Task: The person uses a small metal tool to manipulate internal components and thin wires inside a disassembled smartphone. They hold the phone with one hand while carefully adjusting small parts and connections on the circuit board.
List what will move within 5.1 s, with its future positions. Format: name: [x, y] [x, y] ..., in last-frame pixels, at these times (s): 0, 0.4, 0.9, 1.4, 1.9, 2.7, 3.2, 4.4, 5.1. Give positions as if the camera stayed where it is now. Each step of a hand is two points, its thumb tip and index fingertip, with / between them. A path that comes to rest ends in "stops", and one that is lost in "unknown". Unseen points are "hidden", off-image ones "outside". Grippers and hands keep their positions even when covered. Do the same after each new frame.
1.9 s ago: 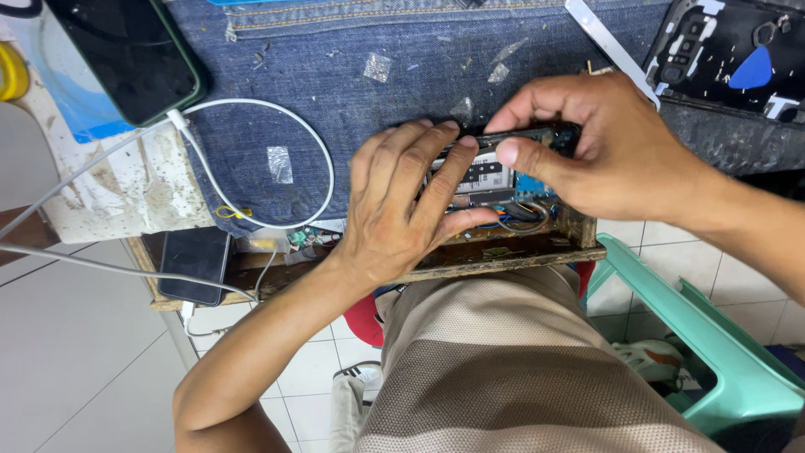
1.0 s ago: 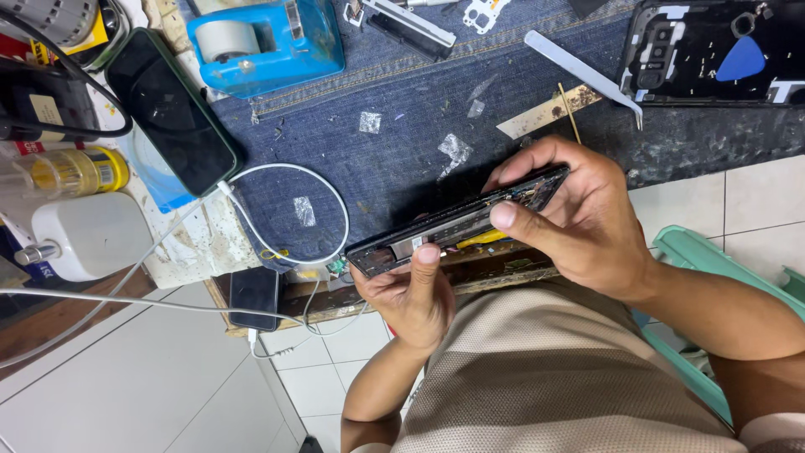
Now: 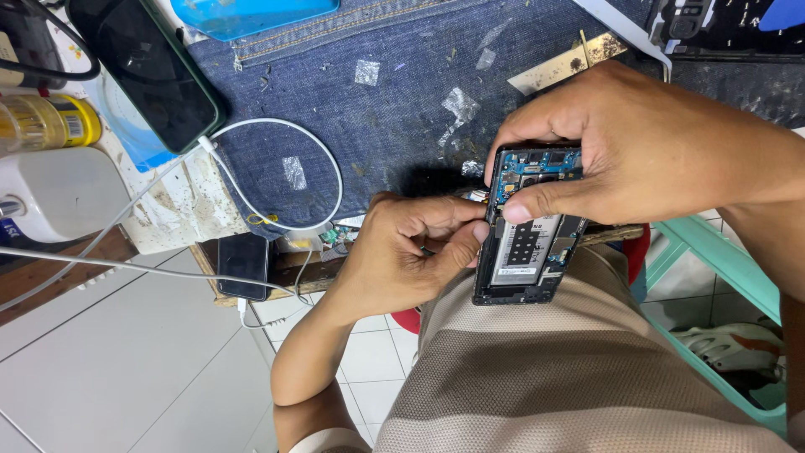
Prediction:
disassembled smartphone: [531, 224] [528, 227] [529, 227] [532, 228] [535, 220] [535, 212] [534, 207] [504, 212] [484, 252]
left hand: [496, 223]/[512, 211] [497, 222]/[514, 214] [480, 223]/[495, 209] [482, 225]/[494, 216] [484, 224]/[499, 203] [487, 209]/[497, 202] [487, 201]/[500, 195] [468, 217]/[480, 191] [467, 240]/[487, 220]
right hand: [504, 219]/[492, 187] [498, 224]/[494, 193] [501, 227]/[500, 193] [499, 229]/[500, 191] [500, 220]/[502, 191] [504, 202]/[502, 167] [502, 199]/[500, 157] [546, 191]/[527, 165] [551, 222]/[545, 214]

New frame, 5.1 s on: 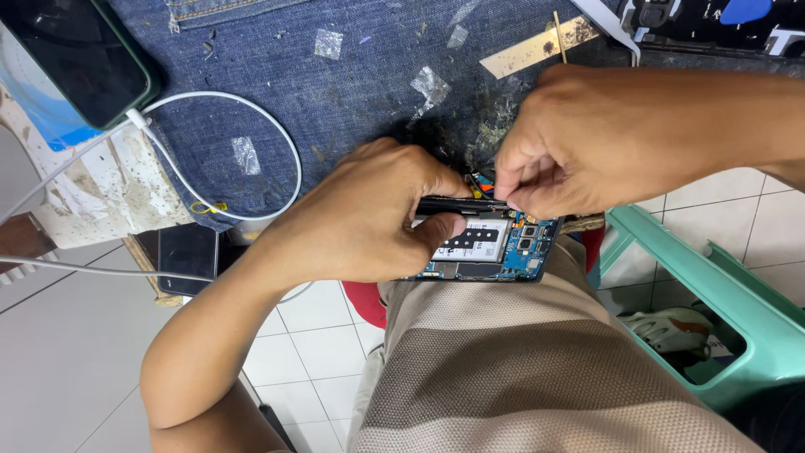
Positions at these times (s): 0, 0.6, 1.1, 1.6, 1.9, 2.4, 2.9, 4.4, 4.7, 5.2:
right hand: [531, 209]/[523, 202] [526, 217]/[541, 215] [520, 219]/[523, 218] [516, 220]/[543, 202] [526, 219]/[557, 201] [523, 218]/[556, 201] [527, 213]/[559, 194] [524, 219]/[538, 219] [526, 216]/[550, 209] [526, 216]/[554, 201]

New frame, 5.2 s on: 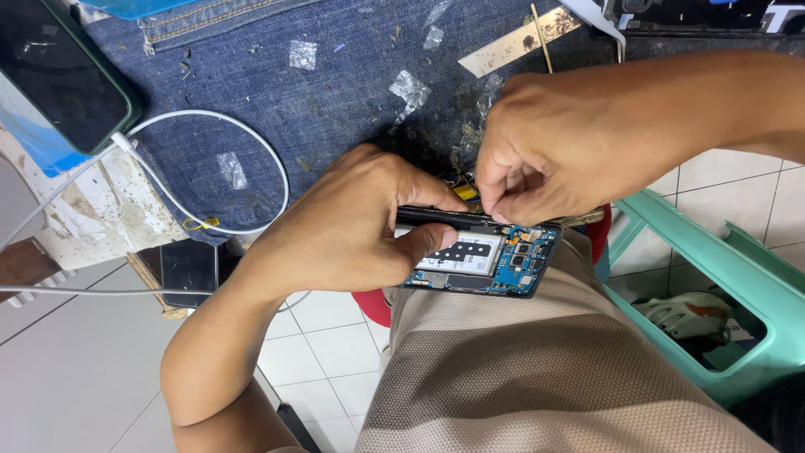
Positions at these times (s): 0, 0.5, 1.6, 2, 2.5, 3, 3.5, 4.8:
disassembled smartphone: [462, 252] [461, 255] [441, 182] [454, 178] [452, 180] [433, 183] [434, 182] [437, 177]
thin wooden stick: [541, 40] [541, 40] [541, 40] [553, 46] [563, 80] [547, 238] [527, 251] hidden
left hand: [442, 241]/[464, 215] [447, 239]/[467, 217] [436, 224]/[441, 190] [415, 216]/[433, 182] [469, 208]/[428, 177] [462, 206]/[433, 178] [461, 200]/[433, 177] [462, 197]/[427, 173]
right hand: [519, 213]/[548, 196] [525, 210]/[554, 201] [525, 221]/[503, 179] [574, 67]/[596, 51] [556, 119]/[570, 40] [513, 212]/[505, 207] [505, 227]/[493, 217] [575, 189]/[563, 160]

